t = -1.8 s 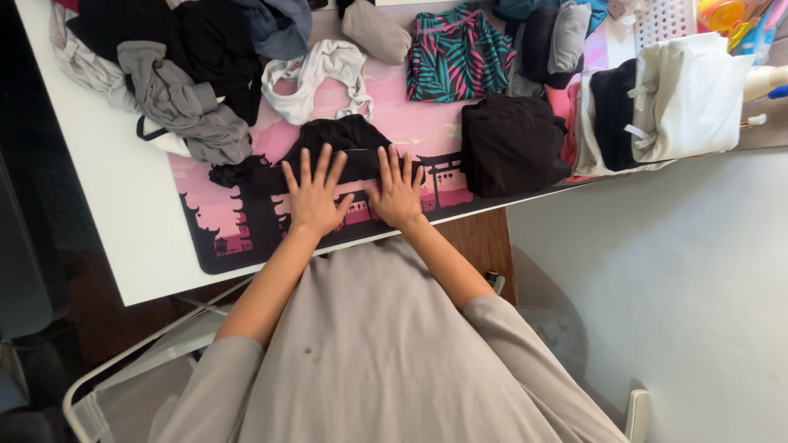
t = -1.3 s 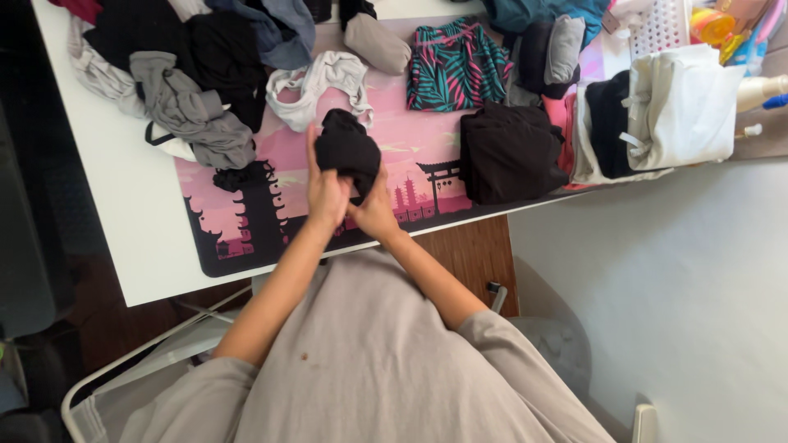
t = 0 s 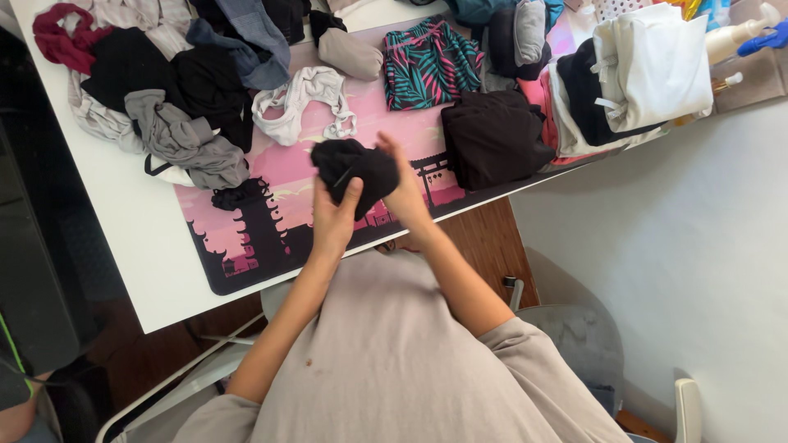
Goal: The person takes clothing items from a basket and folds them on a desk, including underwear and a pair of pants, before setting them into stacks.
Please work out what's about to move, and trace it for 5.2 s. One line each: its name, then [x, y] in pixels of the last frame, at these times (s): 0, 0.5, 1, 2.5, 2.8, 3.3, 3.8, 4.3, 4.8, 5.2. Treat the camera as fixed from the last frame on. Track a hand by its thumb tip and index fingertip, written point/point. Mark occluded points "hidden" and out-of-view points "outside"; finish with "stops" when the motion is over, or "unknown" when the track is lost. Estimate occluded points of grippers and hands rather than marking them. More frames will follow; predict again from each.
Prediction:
black underwear with lilac waistband: [357, 172] [367, 181] [392, 173] [321, 176] [338, 181] [349, 180] [331, 185] [388, 198] [363, 213] [283, 229]
left hand: [358, 180]/[346, 163] [336, 169]/[340, 170] [303, 191]/[300, 172] [313, 185]/[288, 168] [347, 192]/[317, 177] [321, 177]/[332, 178] [284, 162]/[302, 157] [381, 233]/[359, 190] [347, 233]/[334, 198] [258, 219]/[245, 198]
right hand: [365, 173]/[379, 130] [381, 179]/[387, 162] [396, 162]/[403, 149] [344, 190]/[342, 164] [385, 164]/[363, 165] [355, 178]/[371, 159] [368, 176]/[348, 165] [430, 154]/[412, 135] [401, 179]/[392, 189] [293, 261]/[310, 236]

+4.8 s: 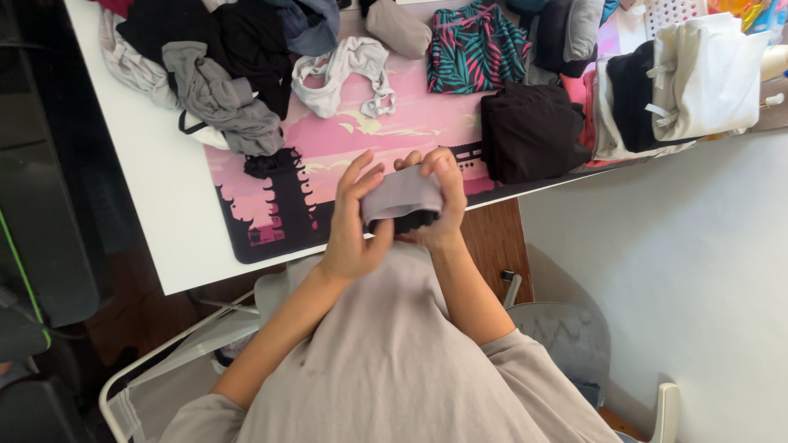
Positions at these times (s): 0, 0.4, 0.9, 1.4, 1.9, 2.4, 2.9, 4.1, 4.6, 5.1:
black underwear with lilac waistband: [401, 199] [317, 205] [325, 196] [388, 174] [451, 129] [498, 96] [510, 84] [495, 81] [554, 59] [560, 49]
light gray rolled garment: [582, 28] [582, 28] [582, 28] [582, 28] [582, 28] [582, 28] [582, 28] [461, 75] [390, 19] [399, 12]
left hand: [382, 218]/[377, 181] [290, 193]/[278, 170] [293, 191]/[292, 183] [366, 154]/[377, 142] [438, 120]/[441, 118] [493, 99]/[473, 93] [528, 71]/[520, 52] [466, 64]/[470, 72] [385, 27]/[345, 5] [327, 166]/[303, 155]
right hand: [444, 169]/[431, 178] [323, 239]/[346, 217] [351, 207]/[349, 184] [411, 156]/[394, 149] [470, 114]/[464, 106] [521, 70]/[523, 48] [516, 77]/[509, 77] [524, 83]/[521, 66] [544, 74]/[587, 53] [387, 121]/[377, 110]

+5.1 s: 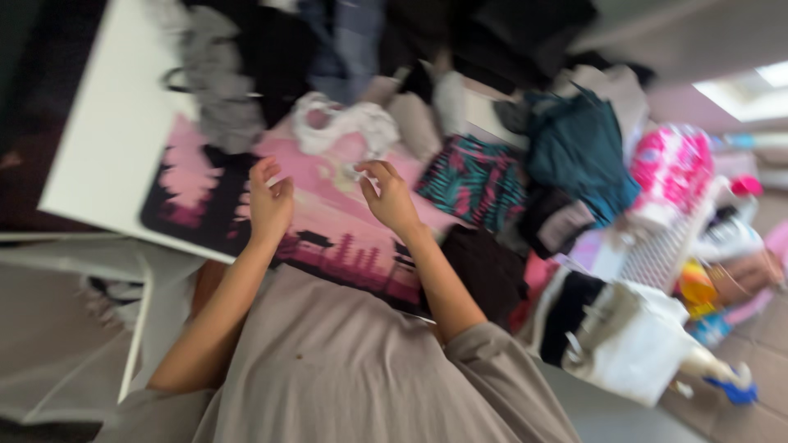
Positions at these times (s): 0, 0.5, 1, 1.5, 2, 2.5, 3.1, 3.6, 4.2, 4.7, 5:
gray boxer briefs: [222, 86] [193, 62] [159, 93] [257, 189] [291, 208] [241, 191] [190, 189] [310, 177] [296, 187] [291, 160] [262, 161]
left hand: [290, 180]/[275, 157] [205, 172]/[197, 155] [234, 152]/[228, 104] [296, 248]/[307, 208] [307, 213]/[314, 201] [158, 122]/[238, 126] [95, 116]/[209, 160] [234, 210]/[246, 210] [219, 243]/[230, 227] [188, 121]/[196, 107] [155, 47]/[172, 60]
right hand: [364, 181]/[361, 167] [239, 91]/[236, 57] [252, 151]/[256, 133] [293, 209]/[309, 188] [334, 209]/[327, 205] [394, 191]/[370, 172] [314, 282]/[310, 249] [388, 198]/[417, 206] [293, 216]/[298, 180] [462, 212]/[447, 183] [459, 215]/[440, 208]

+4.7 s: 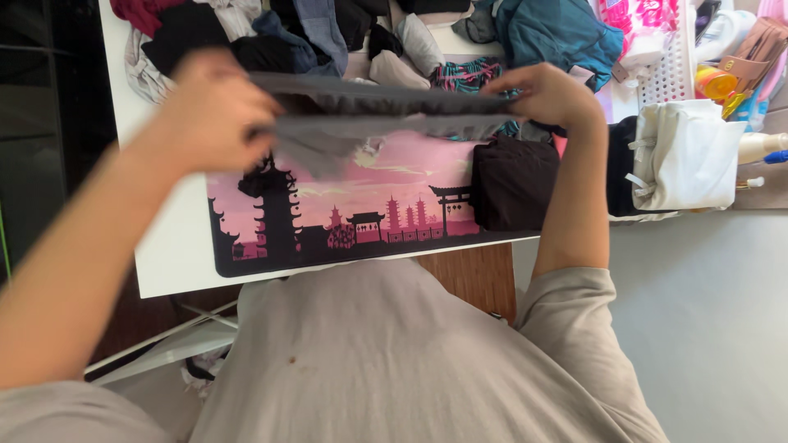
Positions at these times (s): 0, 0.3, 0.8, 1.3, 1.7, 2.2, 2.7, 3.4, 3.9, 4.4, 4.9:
gray boxer briefs: [376, 117] [373, 106] [377, 104] [363, 150] [347, 220] [343, 206] [337, 195] [346, 170] [368, 158] [407, 173] [349, 163]
left hand: [267, 144]/[268, 129] [235, 77]/[253, 80] [222, 109]/[205, 104] [257, 206]/[257, 209] [279, 293]/[301, 272] [286, 280]/[292, 252] [329, 245]/[335, 204] [318, 181]/[291, 159] [357, 176]/[356, 158] [364, 192]/[355, 156] [354, 153]/[360, 141]
right hand: [512, 113]/[487, 95] [518, 105]/[503, 104] [518, 94]/[548, 79] [525, 161]/[523, 162] [435, 250]/[428, 240] [429, 240]/[416, 218] [370, 213]/[367, 184] [367, 188]/[372, 152] [397, 170]/[423, 129] [423, 170]/[432, 157] [355, 212]/[394, 158]

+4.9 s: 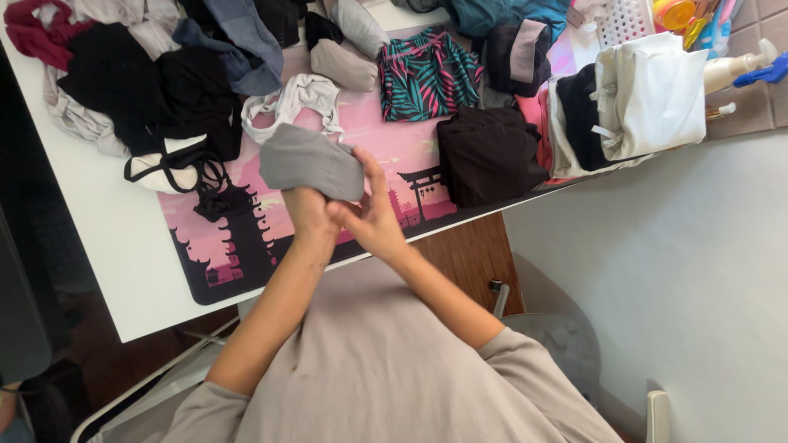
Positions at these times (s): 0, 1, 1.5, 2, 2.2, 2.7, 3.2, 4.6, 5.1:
gray boxer briefs: [311, 164] [341, 171] [391, 180] [328, 188] [336, 186] [401, 180] [430, 168] [487, 62] [487, 62]
blue checkered sock: [240, 47] [240, 47] [240, 47] [240, 47] [240, 47] [240, 47] [240, 47] outside [208, 95]
dark striped sock: hidden hidden hidden hidden hidden hidden hidden [355, 75] [378, 96]
left hand: [316, 151]/[321, 138] [296, 156]/[300, 145] [366, 191]/[366, 165] [294, 172]/[311, 163] [302, 171]/[304, 170] [347, 158]/[373, 149] [423, 141]/[409, 117] [317, 59]/[315, 52] [212, 100]/[272, 83]
right hand: [326, 214]/[356, 151] [367, 168]/[367, 139] [428, 133]/[416, 131] [345, 196]/[348, 175] [364, 174]/[359, 164] [439, 132]/[430, 121] [446, 144]/[454, 130] [346, 90]/[369, 21] [327, 146]/[328, 96]

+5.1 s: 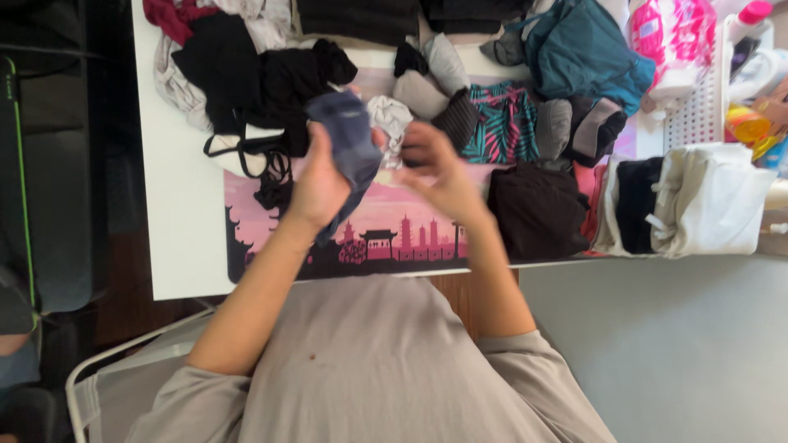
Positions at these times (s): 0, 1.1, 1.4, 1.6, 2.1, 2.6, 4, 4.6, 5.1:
blue checkered sock: [348, 145] [423, 206] [365, 242] [363, 247] [332, 238] [332, 231] [365, 231] [360, 239] [354, 239]
left hand: [319, 123]/[374, 117] [340, 237]/[323, 214] [288, 236]/[296, 220] [282, 251]/[280, 240] [350, 247]/[358, 237] [318, 254]/[319, 226] [328, 238]/[355, 232] [322, 257]/[310, 241] [363, 243]/[362, 208]
right hand: [401, 179]/[414, 133] [520, 172]/[525, 170] [472, 199]/[476, 192] [467, 209]/[468, 200] [389, 251]/[376, 247] [419, 207]/[429, 181] [403, 219]/[393, 212] [402, 220]/[396, 201] [396, 234]/[401, 221]

